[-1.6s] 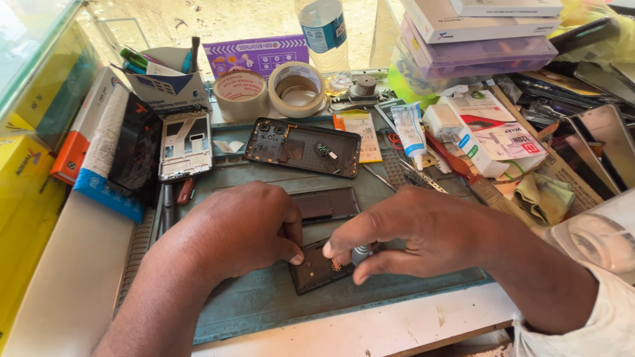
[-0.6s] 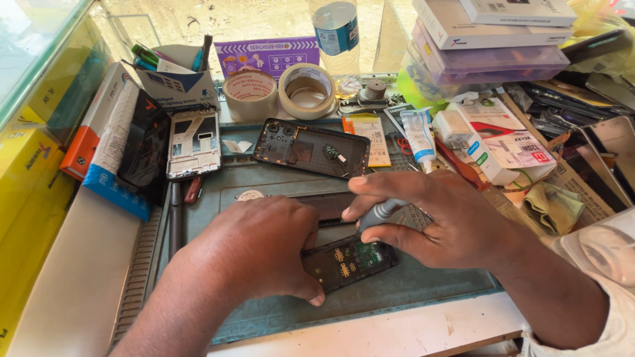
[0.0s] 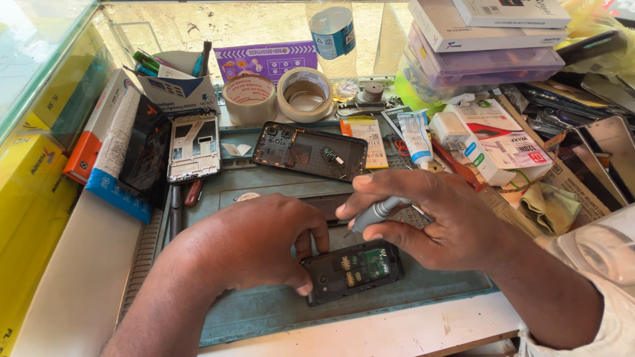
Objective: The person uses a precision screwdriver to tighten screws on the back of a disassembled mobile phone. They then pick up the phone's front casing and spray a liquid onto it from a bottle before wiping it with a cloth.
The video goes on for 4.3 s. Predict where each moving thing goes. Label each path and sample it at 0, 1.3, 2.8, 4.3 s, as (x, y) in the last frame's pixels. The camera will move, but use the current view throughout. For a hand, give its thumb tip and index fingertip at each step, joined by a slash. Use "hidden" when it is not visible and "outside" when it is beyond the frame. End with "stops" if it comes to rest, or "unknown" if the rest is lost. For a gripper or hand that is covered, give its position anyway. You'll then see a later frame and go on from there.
black keypad phone: (351, 271) (341, 281) (345, 290) (356, 284)
grey precision screwdriver: (375, 213) (330, 240) (325, 242) (330, 287)
left hand: (306, 298)/(321, 258) (302, 303)/(287, 253) (304, 317)/(277, 262) (303, 283)/(283, 255)
right hand: (368, 238)/(359, 181) (325, 266)/(312, 216) (320, 271)/(309, 216) (326, 324)/(308, 268)

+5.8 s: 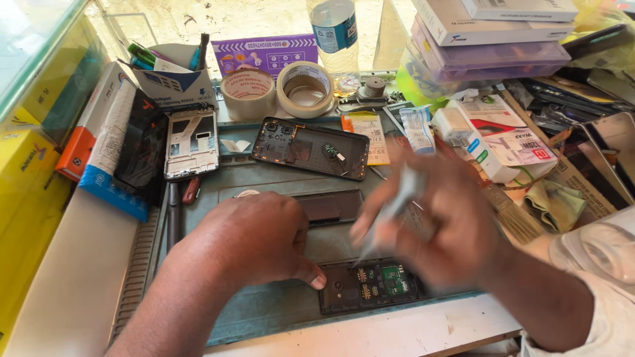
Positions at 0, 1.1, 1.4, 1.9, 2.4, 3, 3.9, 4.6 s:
black keypad phone: (369, 285) (369, 283) (369, 283) (369, 283) (366, 272) (343, 234) (338, 260) (339, 261)
grey precision screwdriver: (392, 213) hidden hidden hidden hidden hidden (380, 185) (380, 185)
black phone battery: (319, 208) (327, 207) (334, 207) (361, 199) (389, 186) (374, 203) (345, 259) (341, 263)
left hand: (311, 287)/(286, 261) (311, 224)/(300, 204) (312, 223)/(310, 196) (341, 237)/(327, 208) (334, 302)/(338, 249) (324, 232)/(312, 226) (333, 211)/(332, 216) (330, 209)/(332, 215)
right hand: (357, 238)/(347, 177) (363, 222)/(354, 194) (360, 229)/(354, 198) (372, 217)/(368, 190) (386, 201)/(378, 183) (382, 211)/(366, 194) (354, 255)/(344, 240) (351, 266)/(339, 245)

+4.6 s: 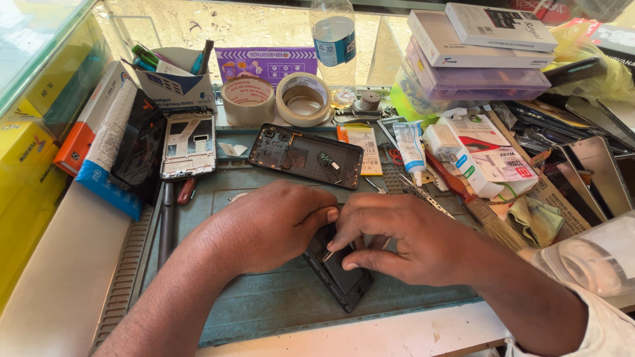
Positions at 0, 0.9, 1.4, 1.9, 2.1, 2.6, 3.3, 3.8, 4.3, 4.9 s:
black keypad phone: (337, 266) (331, 231) (339, 191) (345, 194) (347, 194) (346, 197) (346, 206) (346, 208) (346, 209) (345, 203)
black phone battery: (342, 267) (344, 243) hidden hidden hidden hidden hidden hidden hidden hidden
left hand: (332, 214)/(333, 220) (324, 178)/(326, 205) (332, 201)/(327, 175) (337, 203)/(324, 185) (337, 203)/(326, 184) (335, 220)/(325, 164) (343, 243)/(318, 174) (340, 245)/(320, 172) (341, 245)/(318, 174) (337, 235)/(331, 144)
right hand: (351, 270)/(339, 250) (346, 287)/(349, 230) (369, 211)/(351, 187) (373, 211)/(353, 202) (375, 210)/(356, 203) (375, 214)/(356, 207) (376, 222)/(358, 220) (375, 224)/(361, 225) (376, 225)/(362, 227) (379, 220)/(355, 212)

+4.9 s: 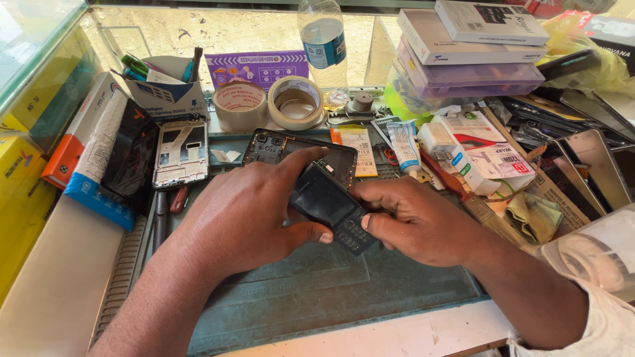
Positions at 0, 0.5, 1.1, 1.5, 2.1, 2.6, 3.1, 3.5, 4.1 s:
left hand: (325, 242)/(317, 150) (332, 247)/(323, 160) (332, 251)/(323, 161) (333, 251)/(318, 166) (335, 254)/(324, 164) stops
right hand: (368, 224)/(345, 217) (372, 221)/(347, 216) (374, 225)/(350, 222) (374, 225)/(353, 224) (374, 226)/(351, 225) stops

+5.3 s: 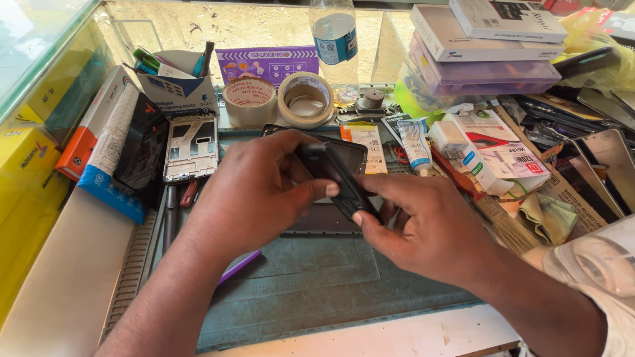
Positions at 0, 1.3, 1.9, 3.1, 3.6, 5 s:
black keypad phone: (340, 184) (326, 234) (343, 271) (338, 276) stops
black phone battery: hidden (338, 243) (381, 177) (325, 181) (327, 193) (325, 164)
clear spray bottle: (597, 260) (597, 260) (597, 260) (597, 260) (597, 260) (623, 259)
left hand: (335, 193)/(318, 151) (338, 170)/(330, 190) (330, 257)/(312, 247) (333, 192)/(318, 178) (333, 208)/(324, 185) (327, 178)/(319, 154)
right hand: (360, 223)/(357, 188) (360, 244)/(365, 231) (394, 178)/(402, 162) (471, 179)/(466, 172) (431, 177)/(443, 172) outside

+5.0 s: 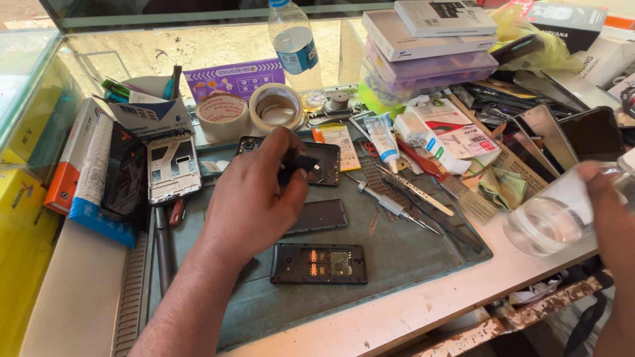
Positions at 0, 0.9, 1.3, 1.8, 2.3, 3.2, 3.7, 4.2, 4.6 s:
black phone battery: (298, 165) (330, 200) (340, 202) (339, 202) (339, 204) (302, 175) (307, 189) (311, 202) (314, 191)
clear spray bottle: (566, 210) (441, 268) (430, 272) (414, 262) (417, 257) (606, 207) (607, 197) stops
black tweezers: (437, 218) (437, 218) (437, 218) (437, 218) (437, 218) (437, 218) (437, 218) (431, 205) (413, 150)
left hand: (301, 177)/(290, 157) (357, 221)/(350, 193) (370, 223)/(374, 185) (366, 224)/(369, 184) (366, 227)/(368, 186) (321, 175)/(303, 192) (291, 163)/(283, 183) (351, 225)/(316, 215) (342, 193)/(329, 194)
right hand: (575, 176)/(583, 186) (420, 277)/(418, 140) (397, 274)/(402, 142) (378, 271)/(389, 155) (380, 268)/(391, 153) (552, 209)/outside (574, 202)/outside (437, 225)/(440, 206) (438, 164)/(433, 162)

